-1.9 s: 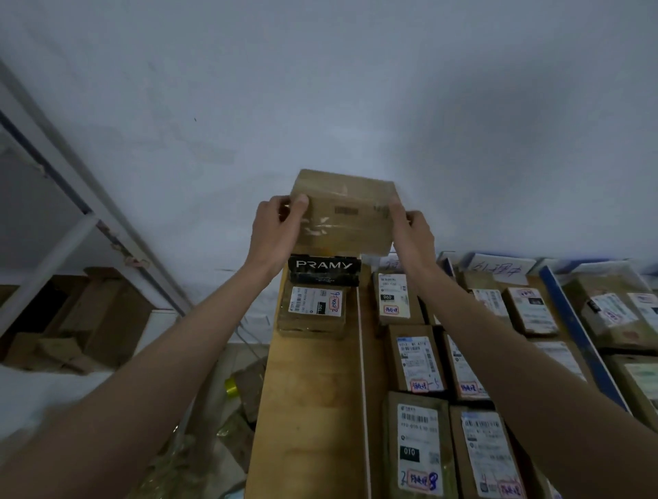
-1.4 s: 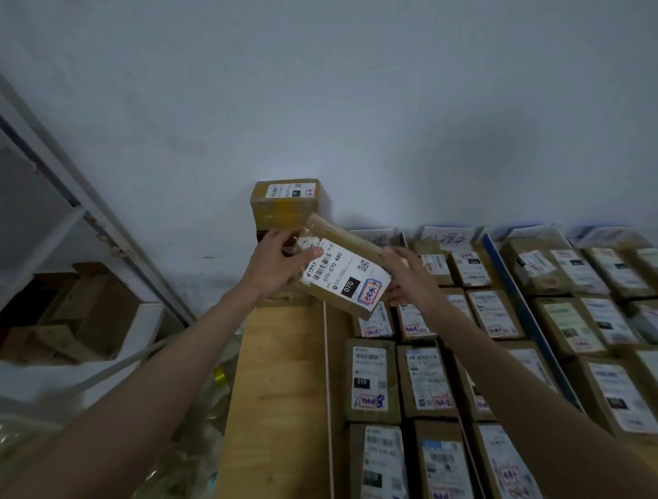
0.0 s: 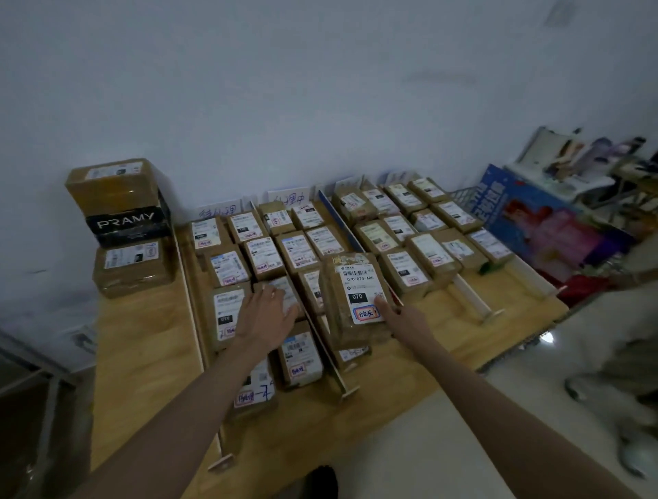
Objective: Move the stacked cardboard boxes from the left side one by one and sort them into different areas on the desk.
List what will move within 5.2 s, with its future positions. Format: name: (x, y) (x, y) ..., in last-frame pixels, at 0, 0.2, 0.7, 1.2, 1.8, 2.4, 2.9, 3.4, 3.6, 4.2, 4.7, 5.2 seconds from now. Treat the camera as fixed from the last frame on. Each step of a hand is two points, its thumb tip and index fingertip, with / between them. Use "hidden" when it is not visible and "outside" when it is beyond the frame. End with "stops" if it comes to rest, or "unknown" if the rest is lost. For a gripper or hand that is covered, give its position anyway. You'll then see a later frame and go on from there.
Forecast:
cardboard parcel with 070 label: (356, 298) (401, 300) (475, 302) (464, 312) (443, 312) (433, 308) stops
left hand: (296, 302)/(283, 293) (341, 300)/(326, 292) (421, 303)/(402, 298) (427, 321)/(408, 321) (421, 328)/(401, 328) (400, 296)/(382, 298) (280, 314)/(258, 313) (178, 339)/(153, 332) (147, 321)/(123, 317) (90, 253)/(74, 250) (71, 175)/(58, 182) (70, 169)/(62, 175)
right hand: (376, 295)/(380, 324) (423, 298)/(427, 334) (496, 300)/(499, 321) (480, 309)/(485, 325) (459, 313)/(462, 330) (450, 273)/(449, 268) (350, 277)/(344, 256) (253, 291)/(252, 270) (228, 280)/(228, 262) (168, 228)/(179, 218) (134, 158)/(152, 163) (129, 184)/(150, 170)

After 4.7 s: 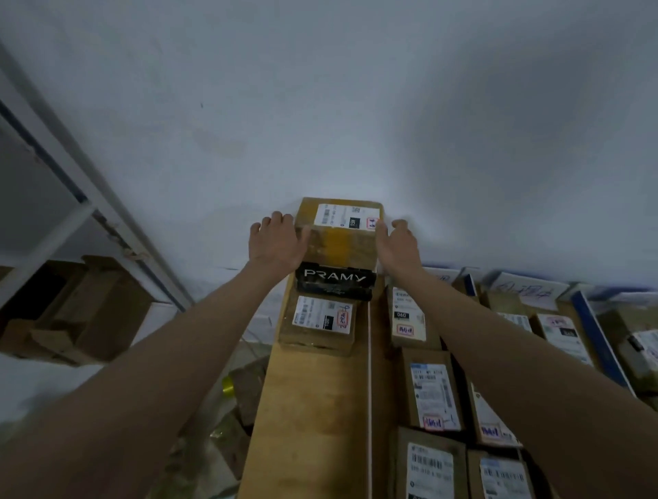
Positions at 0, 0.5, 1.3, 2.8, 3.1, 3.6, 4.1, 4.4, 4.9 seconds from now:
cardboard parcel with yellow tape: (338, 230) (341, 243) (375, 416) outside outside outside outside outside outside
left hand: (306, 223)/(287, 220) (310, 222)/(297, 221) (364, 381)/(348, 346) outside outside outside outside outside outside
right hand: (381, 219)/(393, 222) (367, 262)/(394, 241) (426, 476)/(416, 466) unknown

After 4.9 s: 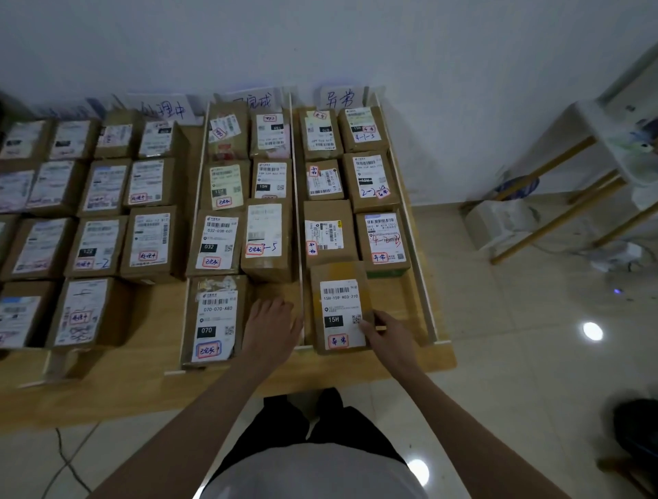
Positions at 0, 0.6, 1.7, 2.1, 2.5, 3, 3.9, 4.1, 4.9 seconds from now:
left hand: (300, 313)/(291, 307) (294, 309)/(286, 302) (162, 329)/(149, 313) outside outside outside outside outside outside
right hand: (362, 320)/(366, 311) (356, 312)/(360, 304) (234, 304)/(240, 276) (73, 348)/(91, 314) outside outside outside outside outside

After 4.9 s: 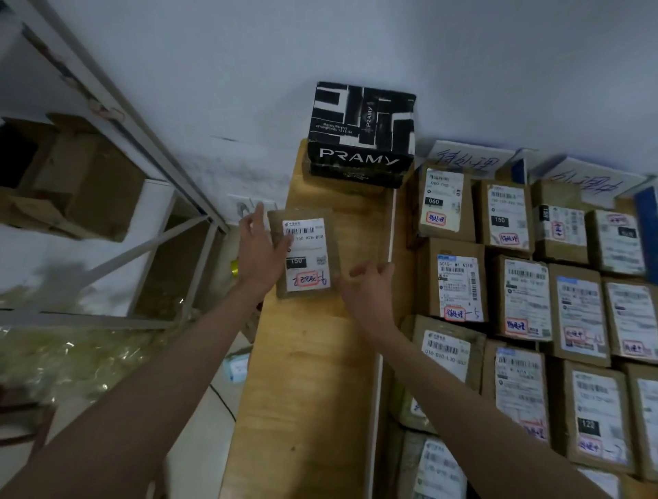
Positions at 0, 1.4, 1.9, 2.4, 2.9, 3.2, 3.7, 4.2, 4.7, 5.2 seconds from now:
cardboard parcel with 150 label: (304, 253) (624, 403) outside outside outside outside outside outside outside outside
left hand: (289, 232)/(259, 203) (549, 423)/(506, 356) outside outside outside outside outside outside outside outside
right hand: (334, 274)/(354, 268) outside outside outside outside outside outside outside outside outside

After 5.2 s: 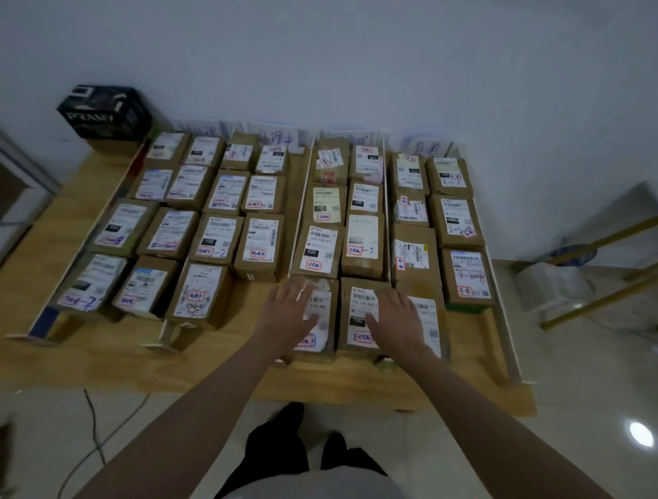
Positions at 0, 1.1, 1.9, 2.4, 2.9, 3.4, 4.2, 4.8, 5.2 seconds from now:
black PRAMY box: (105, 112) (105, 112) (105, 112) (105, 112) (110, 110) (75, 118) (12, 208) (13, 218) (19, 217)
left hand: (319, 311)/(312, 279) outside outside (30, 118)/(31, 113) (60, 100)/(64, 113) (19, 114)/(28, 121) outside outside outside
right hand: (367, 311)/(377, 287) (54, 240)/(91, 216) (56, 163)/(82, 156) (78, 119)/(97, 119) (114, 108)/(123, 119) (77, 118)/(88, 122) (5, 190)/(19, 185) (15, 220)/(28, 237) (23, 224)/(33, 247)

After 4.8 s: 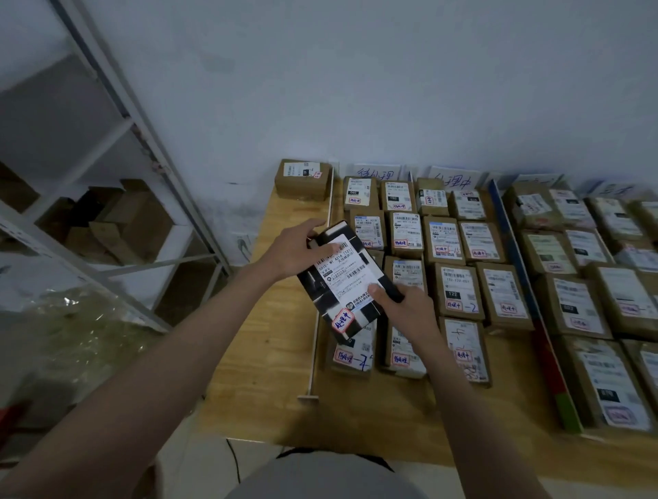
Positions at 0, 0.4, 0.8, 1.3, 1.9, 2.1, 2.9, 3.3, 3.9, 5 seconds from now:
black PRAMY box: (344, 280) (366, 281) (444, 319) (545, 366) (526, 365) (513, 361) (509, 354) (511, 347) stops
left hand: (339, 245)/(326, 219) (308, 264)/(303, 251) (375, 305)/(369, 292) (484, 353)/(470, 335) (485, 365)/(470, 352) (486, 366)/(470, 350) (482, 371)/(467, 351) (485, 320)/(465, 308) (346, 282)/(330, 270) (266, 194)/(258, 187)
right hand: (371, 285)/(377, 302) (390, 291)/(388, 313) (473, 336)/(468, 362) (595, 388)/(585, 406) (569, 374)/(568, 398) (555, 375)/(564, 390) (549, 381)/(570, 364) (556, 321)/(561, 307) (426, 279)/(434, 258) (318, 196)/(328, 189)

